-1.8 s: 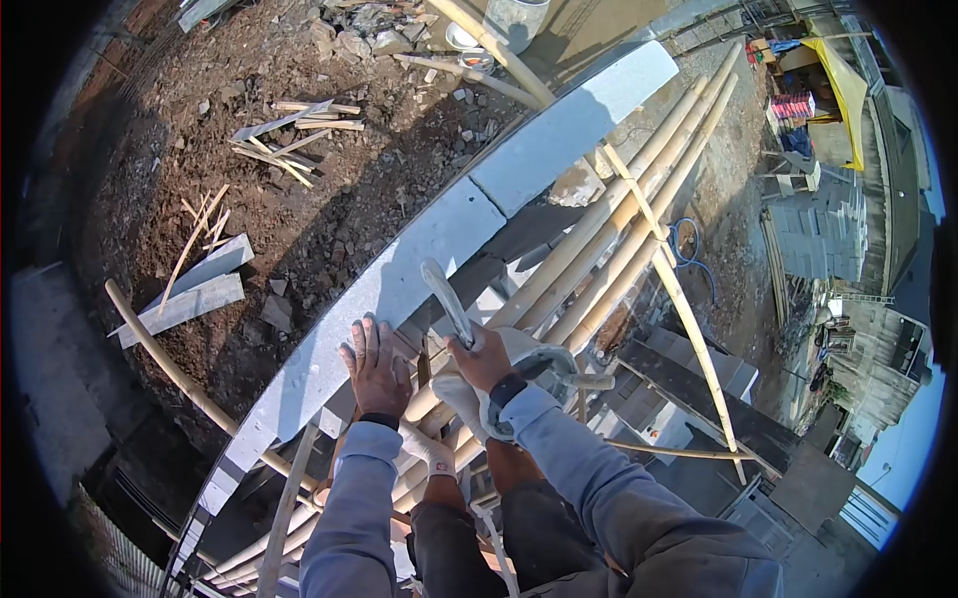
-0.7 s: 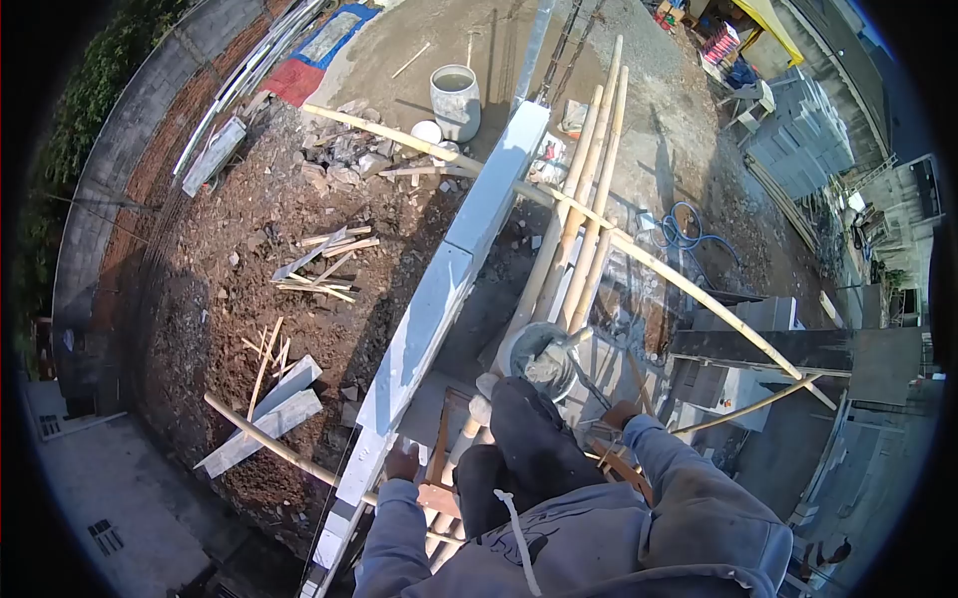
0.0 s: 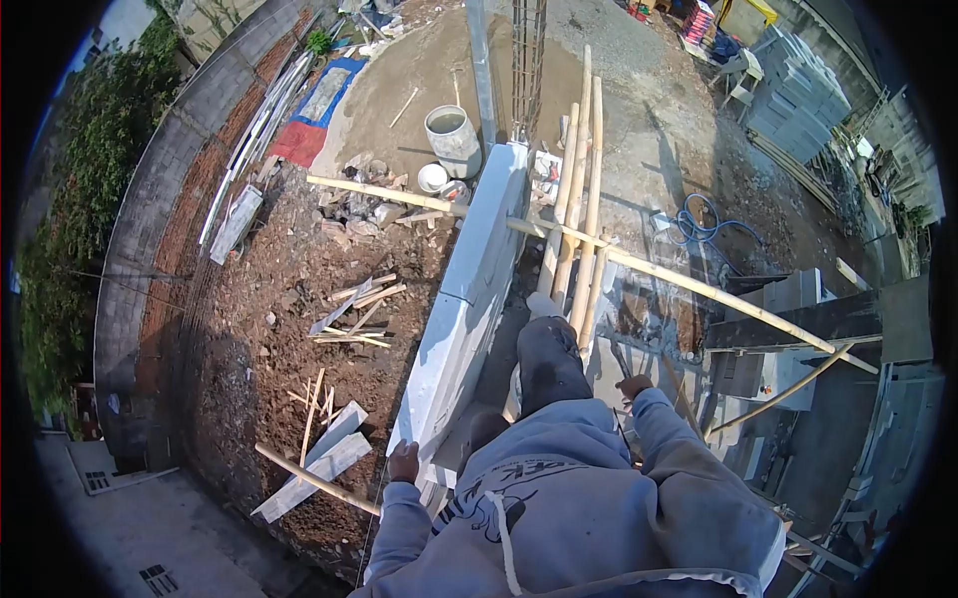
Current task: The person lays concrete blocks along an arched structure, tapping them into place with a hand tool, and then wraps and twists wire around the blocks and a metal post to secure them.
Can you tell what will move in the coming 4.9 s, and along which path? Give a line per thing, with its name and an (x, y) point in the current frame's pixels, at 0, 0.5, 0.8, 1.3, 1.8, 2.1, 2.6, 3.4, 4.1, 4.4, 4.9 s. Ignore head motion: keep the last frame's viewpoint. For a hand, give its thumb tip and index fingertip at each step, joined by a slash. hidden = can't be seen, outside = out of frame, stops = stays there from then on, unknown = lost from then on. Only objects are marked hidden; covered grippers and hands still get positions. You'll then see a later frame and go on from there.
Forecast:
metal hatchet-like hammer: (621, 363) (636, 276) (653, 216) (604, 158) (476, 224) (437, 311) (424, 321) (433, 313) stops
left hand: (418, 446)/(406, 440) (473, 259)/(466, 252) (477, 250)/(465, 260) (501, 238)/(493, 251) (555, 288)/(553, 299) (627, 262)/(631, 266) (625, 221)/(628, 224) (642, 244)/(645, 244) (682, 248)/(683, 247) (676, 236)/(674, 233) (650, 211)/(648, 205)
right hand: (614, 386)/(621, 391) (654, 292)/(663, 295) (659, 226)/(669, 232) (632, 154)/(631, 142) (496, 205)/(479, 199) (458, 286)/(439, 282) (451, 298)/(432, 290) (486, 265)/(469, 271) (520, 294)/(505, 296) (524, 392)/(510, 393) (636, 411)/(628, 417)

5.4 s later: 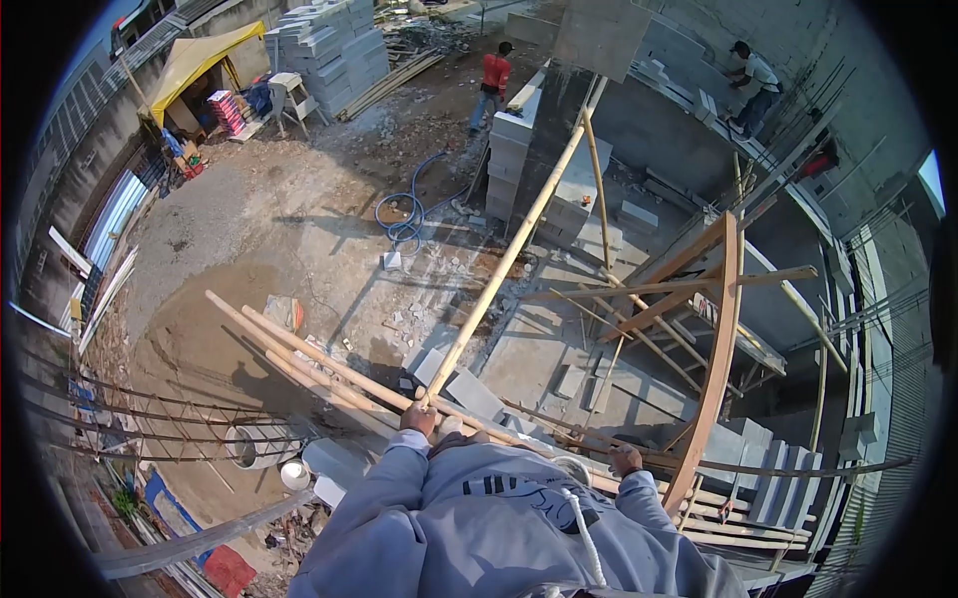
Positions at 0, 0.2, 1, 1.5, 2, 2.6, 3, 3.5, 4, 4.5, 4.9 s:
left hand: (431, 409)/(424, 407) (422, 379)/(414, 376) (396, 379)/(391, 377) (378, 413)/(373, 412) (402, 408)/(399, 406) (370, 502)/(363, 507) (273, 535)/(267, 557) (211, 546)/(194, 551) (209, 539)/(196, 548) stops
right hand: (608, 450)/(610, 455) (594, 443)/(595, 451) (504, 336)/(510, 332) (525, 408)/(533, 408) (550, 422)/(557, 428) (539, 392)/(542, 390) (517, 396)/(526, 388) (480, 373)/(493, 370) (483, 384)/(498, 376) (474, 368)/(481, 363) (462, 373)/(477, 361)

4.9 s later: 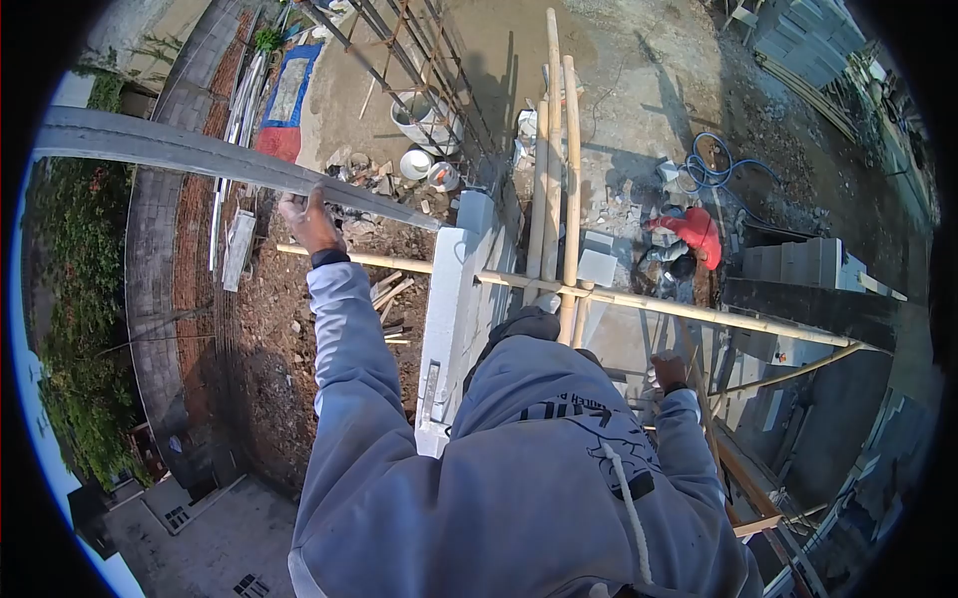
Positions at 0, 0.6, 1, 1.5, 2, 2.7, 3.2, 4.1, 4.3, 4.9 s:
thin tie wire: hidden hidden hidden hidden hidden hidden hidden (505, 218) (499, 223) (492, 242)
left hand: (319, 186)/(298, 181) (315, 186)/(293, 182) (320, 179)/(298, 186) (315, 187)/(289, 191) (309, 195)/(290, 191) (377, 217)/(359, 210) (421, 241)/(405, 240) (498, 242)/(493, 233) (488, 246)/(491, 245) (488, 248)/(489, 249)
right hand: (650, 358)/(660, 362) (648, 356)/(653, 359) (641, 350)/(649, 352) (636, 326)/(644, 328) (627, 279)/(635, 283) (589, 247)/(595, 241) (603, 255)/(606, 253) (524, 198)/(522, 199) (522, 203)/(521, 205) (496, 235)/(497, 236)

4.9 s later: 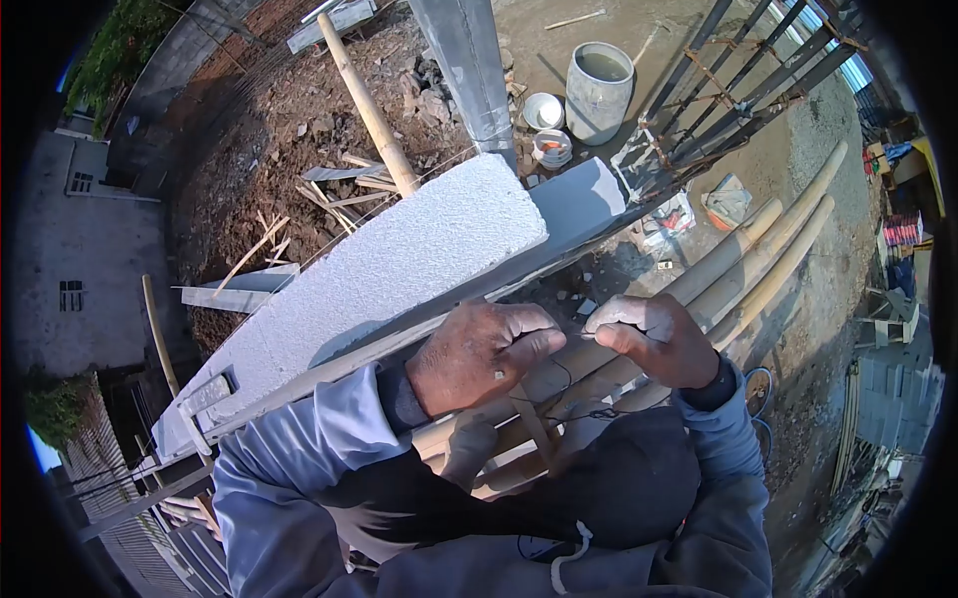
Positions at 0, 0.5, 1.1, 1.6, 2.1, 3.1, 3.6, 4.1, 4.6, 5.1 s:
thin tie wire: (576, 335) (571, 333) (603, 249) (568, 243) (534, 175) (535, 185) (586, 215) (602, 228) (598, 230) (660, 214)
left hand: (555, 342)/(551, 339) (528, 343)/(531, 326) (433, 247)/(421, 222) (460, 204)/(449, 188) (487, 191)/(451, 177) (455, 184)/(430, 185) (467, 182)/(440, 190) (502, 175)/(467, 185) (517, 171)/(481, 174) (504, 177)/(474, 176)
right hand: (607, 337)/(600, 333) (624, 345)/(611, 332) (642, 182)/(630, 181) (608, 156)/(600, 149) (542, 110)/(530, 109) (498, 109)/(502, 106) (607, 136)/(602, 140) (663, 156)/(664, 148) (653, 171)/(654, 162) (724, 184)/(684, 175)

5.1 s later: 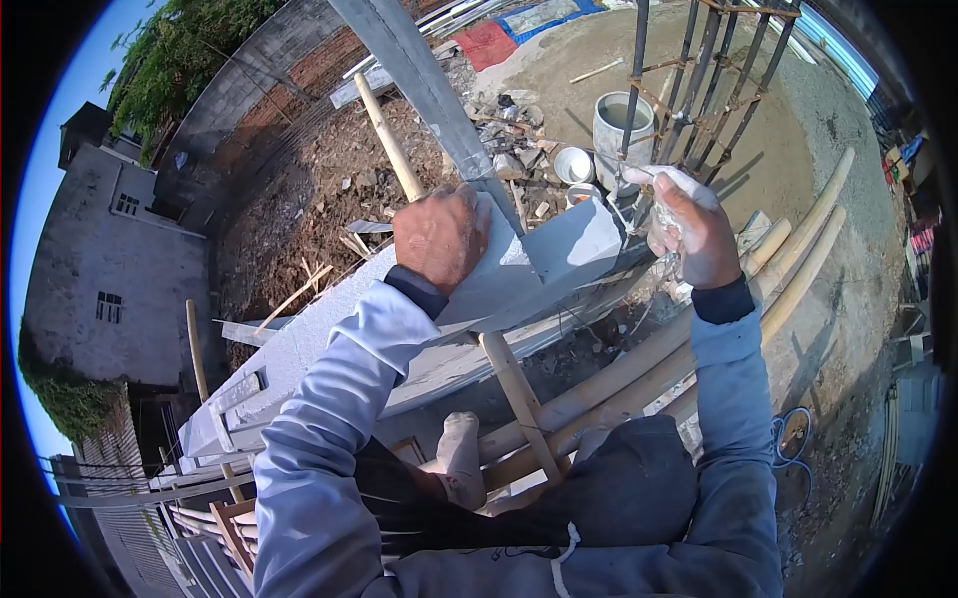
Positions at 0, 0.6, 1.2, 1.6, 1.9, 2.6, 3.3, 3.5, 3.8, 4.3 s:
thin tie wire: (617, 224) (549, 272) (476, 260) (509, 260) (518, 272) (463, 281) (467, 263) (461, 273) (449, 311) (442, 317)
left hand: (487, 207)/(465, 208) (482, 206)/(462, 209) (476, 205)/(456, 212) (457, 218)/(442, 221) (465, 218)/(451, 219) (472, 212)/(455, 218) (470, 208)/(457, 211) (468, 209)/(459, 202) (466, 213)/(459, 204) (468, 221)/(459, 209)
right hand: (665, 184)/(636, 187) (593, 294)/(581, 269) (475, 349)/(479, 305) (506, 316)/(506, 284) (527, 326)/(528, 308) (439, 342)/(455, 340) (479, 204)/(490, 200) (470, 190)/(484, 188) (473, 187)/(489, 184) (467, 197)/(485, 197)

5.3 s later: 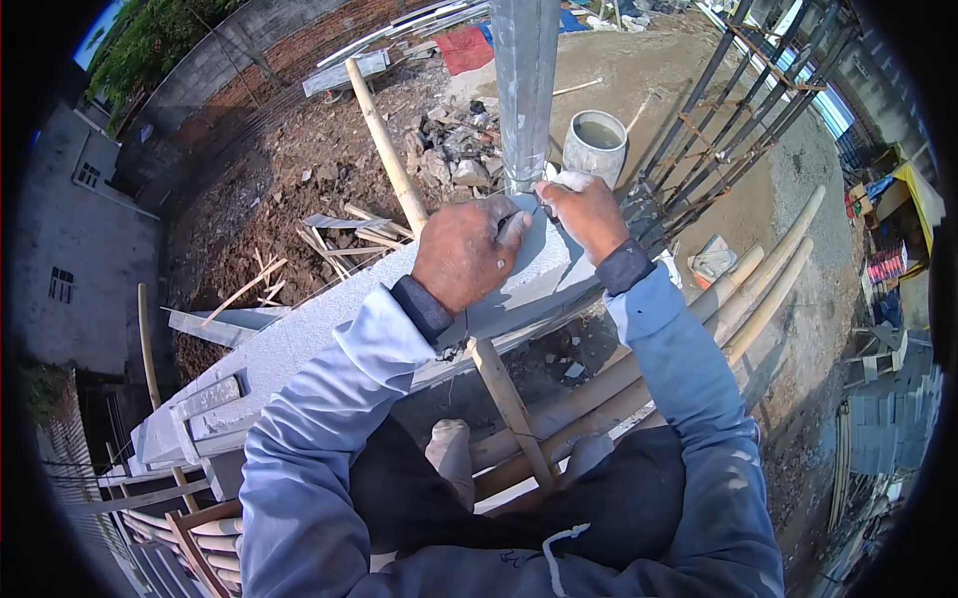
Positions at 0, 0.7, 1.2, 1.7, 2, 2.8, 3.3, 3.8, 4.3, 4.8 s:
thin tie wire: (501, 284) (503, 258) (567, 275) (567, 266) (597, 273) (656, 242) (660, 255) (626, 299) (563, 265) (542, 277)
left hand: (524, 223)/(511, 218) (496, 192)/(490, 183) (475, 178)/(477, 169) (490, 138)/(480, 122) (500, 138)/(491, 117) (610, 215)/(598, 212) (636, 272)/(638, 257) (602, 298)/(657, 256) (523, 189)/(507, 176) (527, 207)/(487, 243)
right hand: (543, 188)/(547, 195) (541, 189)/(539, 196) (553, 172)/(551, 186) (572, 165)/(567, 168) (635, 193)/(629, 201) (684, 281)/(669, 286) (676, 266)/(656, 275) (653, 290)/(639, 315) (625, 239)/(602, 253) (589, 223)/(565, 230)

